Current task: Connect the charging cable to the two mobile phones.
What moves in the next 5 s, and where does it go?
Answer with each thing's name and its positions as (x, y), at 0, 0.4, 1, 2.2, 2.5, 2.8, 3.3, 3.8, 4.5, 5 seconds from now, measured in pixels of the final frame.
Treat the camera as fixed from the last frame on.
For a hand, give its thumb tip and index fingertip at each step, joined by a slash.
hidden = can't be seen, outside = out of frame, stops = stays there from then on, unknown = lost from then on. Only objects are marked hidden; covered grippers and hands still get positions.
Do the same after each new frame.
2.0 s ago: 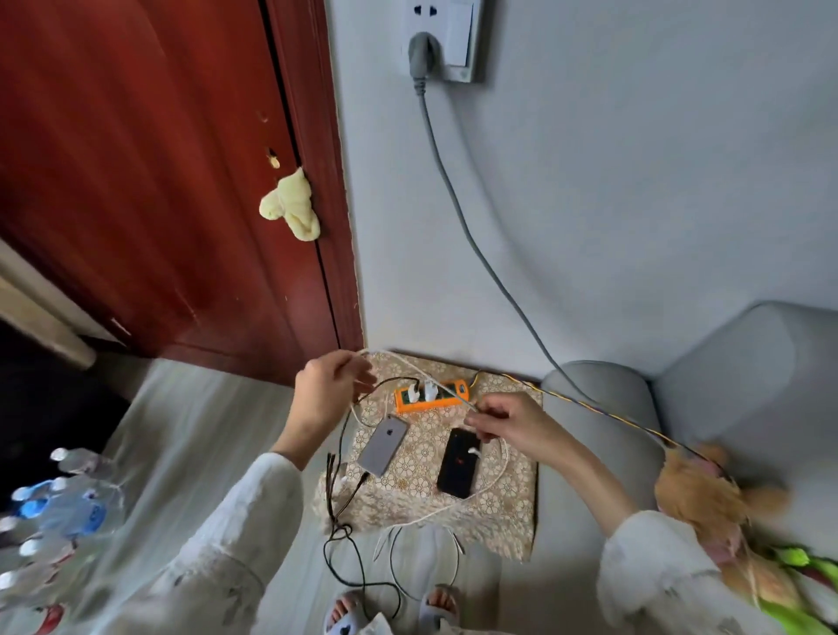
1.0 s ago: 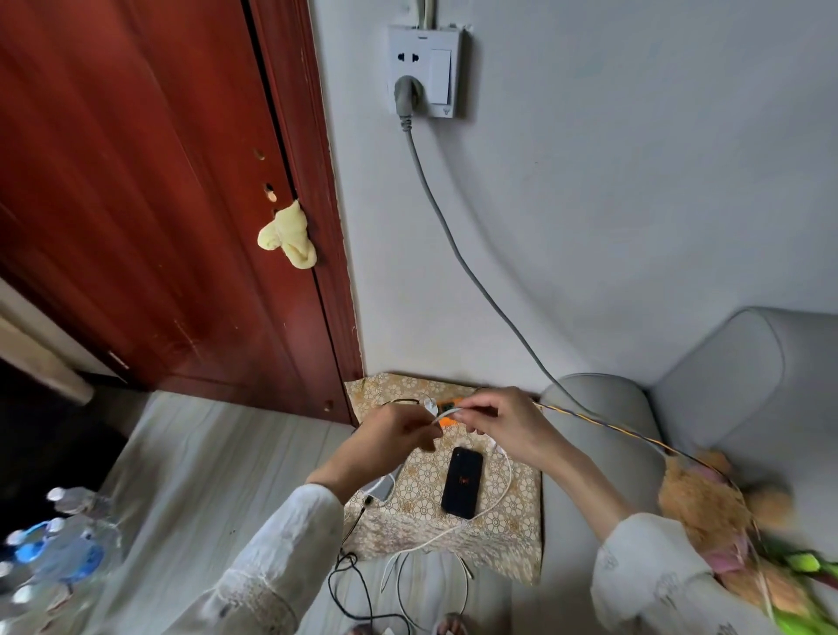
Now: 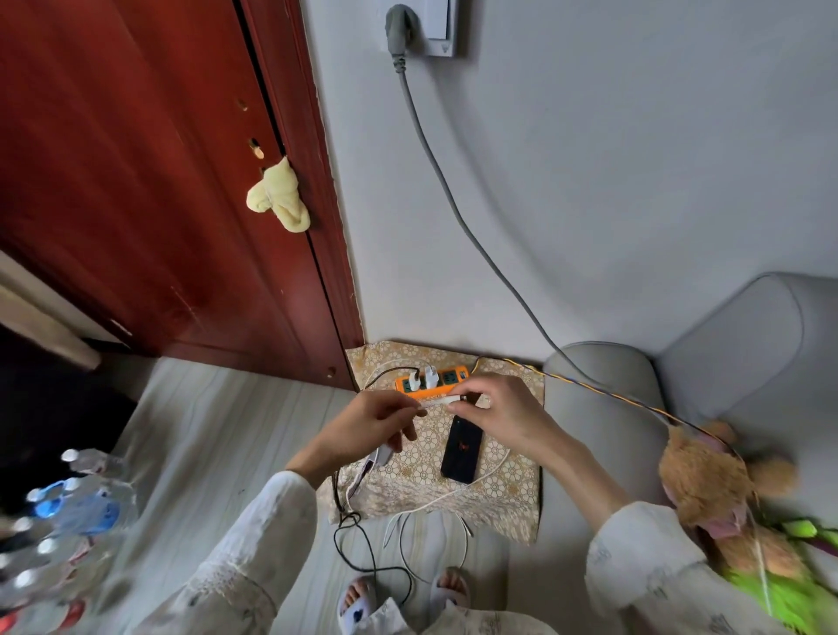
black phone with red emblem: (462, 449) (462, 449) (463, 444) (406, 216) (405, 200) (411, 200) (428, 195) (428, 215) (422, 318) (435, 438)
white charging cable: (432, 402) (396, 405) (374, 442) (319, 393) (316, 390) (319, 402) (317, 435) (317, 423) (348, 446) (357, 453)
left hand: (416, 409)/(423, 418) (389, 407)/(400, 407) (384, 467)/(390, 469) (342, 247)/(355, 238) (333, 224)/(350, 215) (332, 227)/(356, 216) (349, 237)/(353, 234) (355, 246)/(359, 246) (384, 357)/(387, 356) (376, 481)/(376, 464)
right hand: (445, 403)/(443, 389) (468, 399)/(469, 394) (442, 438)/(479, 445) (402, 172)/(389, 220) (400, 148)/(392, 195) (404, 148)/(399, 197) (407, 157)/(417, 190) (411, 175)/(420, 210) (400, 306)/(412, 319) (412, 429)/(439, 440)

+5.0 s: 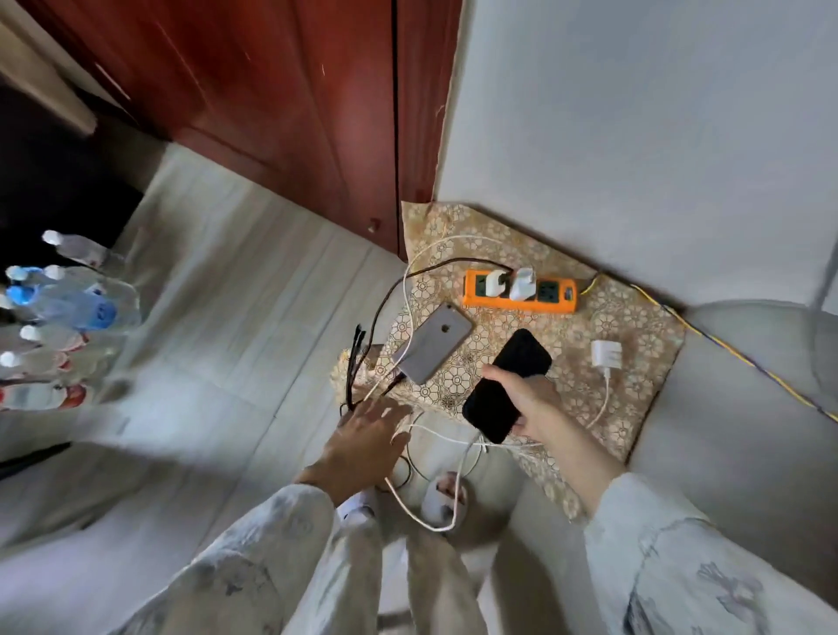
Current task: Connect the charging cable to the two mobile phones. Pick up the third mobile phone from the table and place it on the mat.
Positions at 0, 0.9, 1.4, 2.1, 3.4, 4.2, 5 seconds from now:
black phone with red emblem: (507, 385) (465, 367) stops
white charging cable: (388, 373) (382, 332) (361, 354) stops
left hand: (407, 424)/(411, 394) (357, 378)/(361, 360) (314, 417)/(321, 387) unknown
right hand: (477, 365)/(508, 386) (467, 365)/(486, 370) (425, 384)/(436, 376) unknown

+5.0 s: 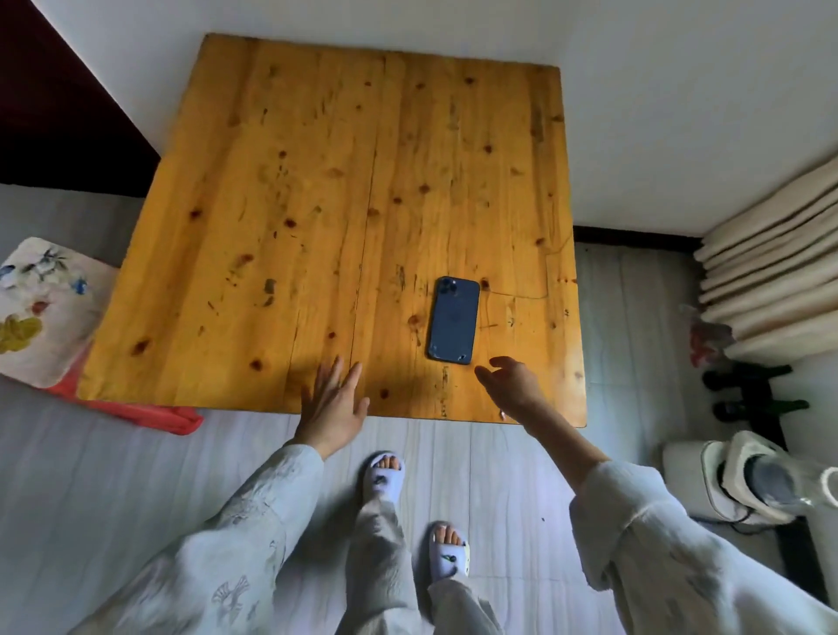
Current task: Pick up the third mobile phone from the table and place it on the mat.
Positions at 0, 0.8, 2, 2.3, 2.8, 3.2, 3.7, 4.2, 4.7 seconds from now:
blue phone: (453, 319) (448, 337) hidden hidden hidden hidden hidden hidden hidden
left hand: (366, 394)/(357, 356) (355, 385)/(338, 336) unknown
right hand: (474, 364)/(488, 361) (420, 348)/(470, 345) unknown

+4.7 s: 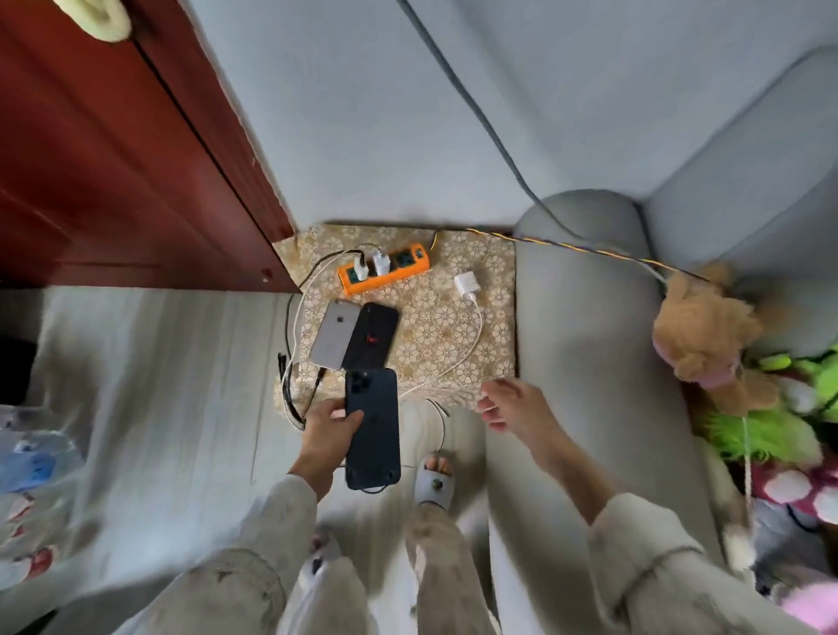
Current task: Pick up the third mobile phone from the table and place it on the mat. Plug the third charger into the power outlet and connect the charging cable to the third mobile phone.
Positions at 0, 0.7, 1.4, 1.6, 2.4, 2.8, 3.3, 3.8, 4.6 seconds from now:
blue phone: (372, 428) (418, 338) stops
white charger with red marking: (466, 283) (465, 282) (410, 248) (405, 249) (389, 249) (392, 248) (400, 252) stops
long white charging cable: (445, 371) (445, 371) (445, 371) (445, 371) (445, 371) (445, 371) (448, 405) (434, 415) (458, 268)
left hand: (359, 412)/(359, 402) (405, 327)/(403, 326) (378, 351)/(366, 312) (377, 352)/(365, 311) (378, 354)/(363, 311) (377, 354)/(365, 311) (367, 358)/(364, 324) (412, 424)/(418, 436) (364, 255)/(383, 235)
right hand: (484, 383)/(477, 387) (453, 293)/(477, 287) (420, 256)/(409, 233) (417, 253)/(402, 237) (398, 261)/(396, 245) (400, 265)/(393, 235) (417, 388)/(412, 395) (430, 357)/(419, 368) (461, 315)/(448, 345)

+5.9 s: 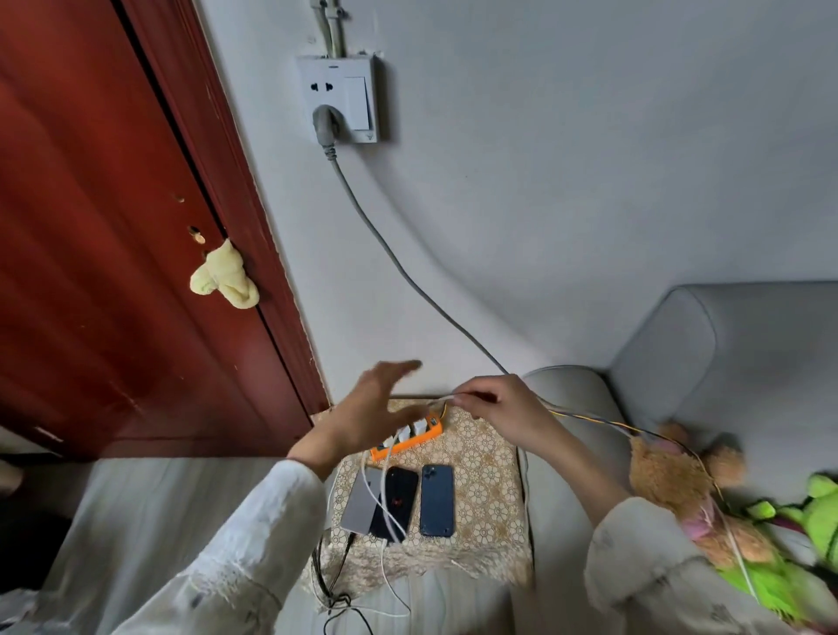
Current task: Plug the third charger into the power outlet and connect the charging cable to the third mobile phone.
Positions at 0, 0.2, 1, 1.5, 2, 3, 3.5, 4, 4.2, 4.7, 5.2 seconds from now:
blue phone: (437, 500) (437, 500) (437, 500) (437, 500) (437, 500) (437, 500) (438, 496) (431, 503) (419, 499) (419, 497) (418, 492)
long white charging cable: (439, 401) (440, 388) (406, 364) (447, 410) (447, 426) (506, 500) (507, 509) (506, 505) (504, 502) stops
left hand: (427, 404)/(422, 371) (406, 400)/(419, 420) (312, 379)/(330, 382) (447, 418)/(450, 430) (398, 424)/(393, 463) (417, 534)/(418, 520) (434, 504)/(416, 491) (424, 501)/(424, 503) (417, 502)/(419, 499) (417, 499)/(419, 495) (415, 497)/(416, 492)
right hand: (452, 397)/(443, 399) (462, 401)/(463, 406) (496, 424)/(505, 441) (461, 409)/(453, 404) (518, 397)/(511, 389) (473, 510)/(464, 507) (460, 507)/(455, 510) (463, 514)/(461, 516) (458, 532)/(460, 543) (449, 520)/(454, 522) (446, 526)/(442, 535)

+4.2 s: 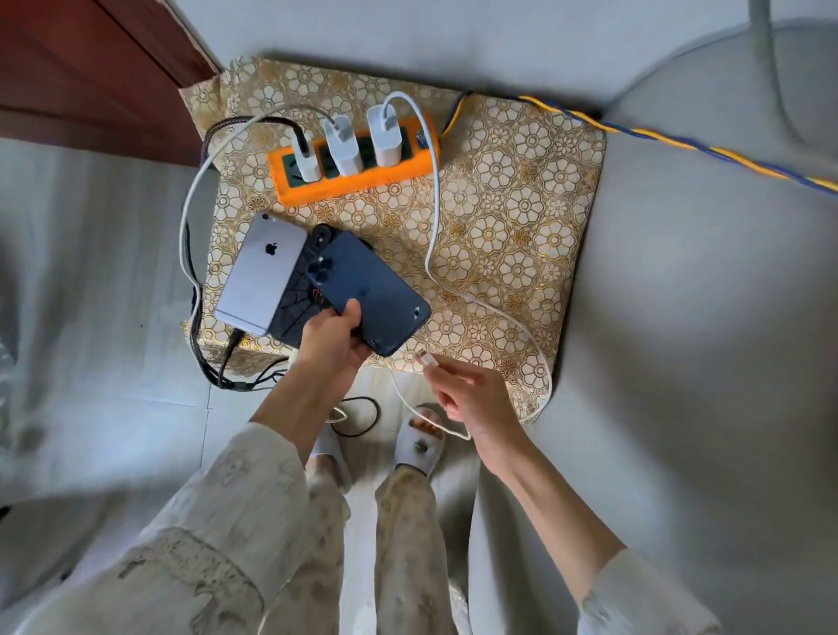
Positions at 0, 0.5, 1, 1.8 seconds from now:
blue phone: (368, 292) (366, 291) (361, 283) (395, 302)
left hand: (359, 302)/(365, 294) (356, 298)/(366, 289) (350, 297)/(357, 285) (299, 344)/(307, 290)
right hand: (425, 373)/(425, 386) (411, 353)/(416, 365) (401, 362)/(395, 369) (411, 339)/(407, 331)

